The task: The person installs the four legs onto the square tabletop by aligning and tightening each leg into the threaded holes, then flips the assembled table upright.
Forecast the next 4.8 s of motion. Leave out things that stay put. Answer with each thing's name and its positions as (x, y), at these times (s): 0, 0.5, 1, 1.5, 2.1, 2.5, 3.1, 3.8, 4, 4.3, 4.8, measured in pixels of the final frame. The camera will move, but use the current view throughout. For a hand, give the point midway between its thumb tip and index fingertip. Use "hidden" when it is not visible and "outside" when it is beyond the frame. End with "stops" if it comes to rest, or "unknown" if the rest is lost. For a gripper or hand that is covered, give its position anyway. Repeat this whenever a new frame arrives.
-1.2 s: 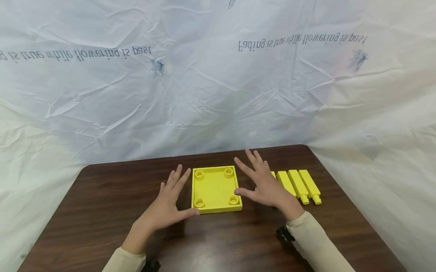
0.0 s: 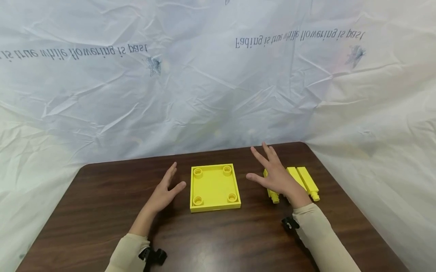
yellow square table leg: (270, 185) (270, 185) (270, 185) (270, 185) (270, 185) (270, 188) (270, 188) (271, 189) (270, 189) (266, 188) (256, 182)
left hand: (180, 174) (188, 182) (194, 188) stops

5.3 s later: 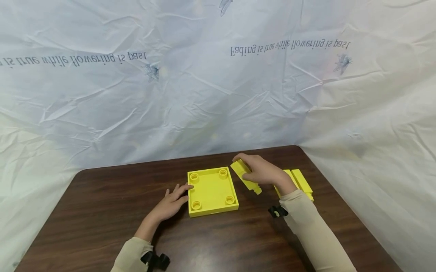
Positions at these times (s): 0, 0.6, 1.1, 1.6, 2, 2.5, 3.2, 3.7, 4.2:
yellow square table leg: (245, 176) (235, 174) (228, 172) (223, 169) (219, 167) (214, 165) (208, 163) (202, 163) (199, 162)
right hand: (238, 170) (228, 168) (224, 166) (218, 164) (215, 163) (211, 161) (206, 158) (201, 158) (197, 156)

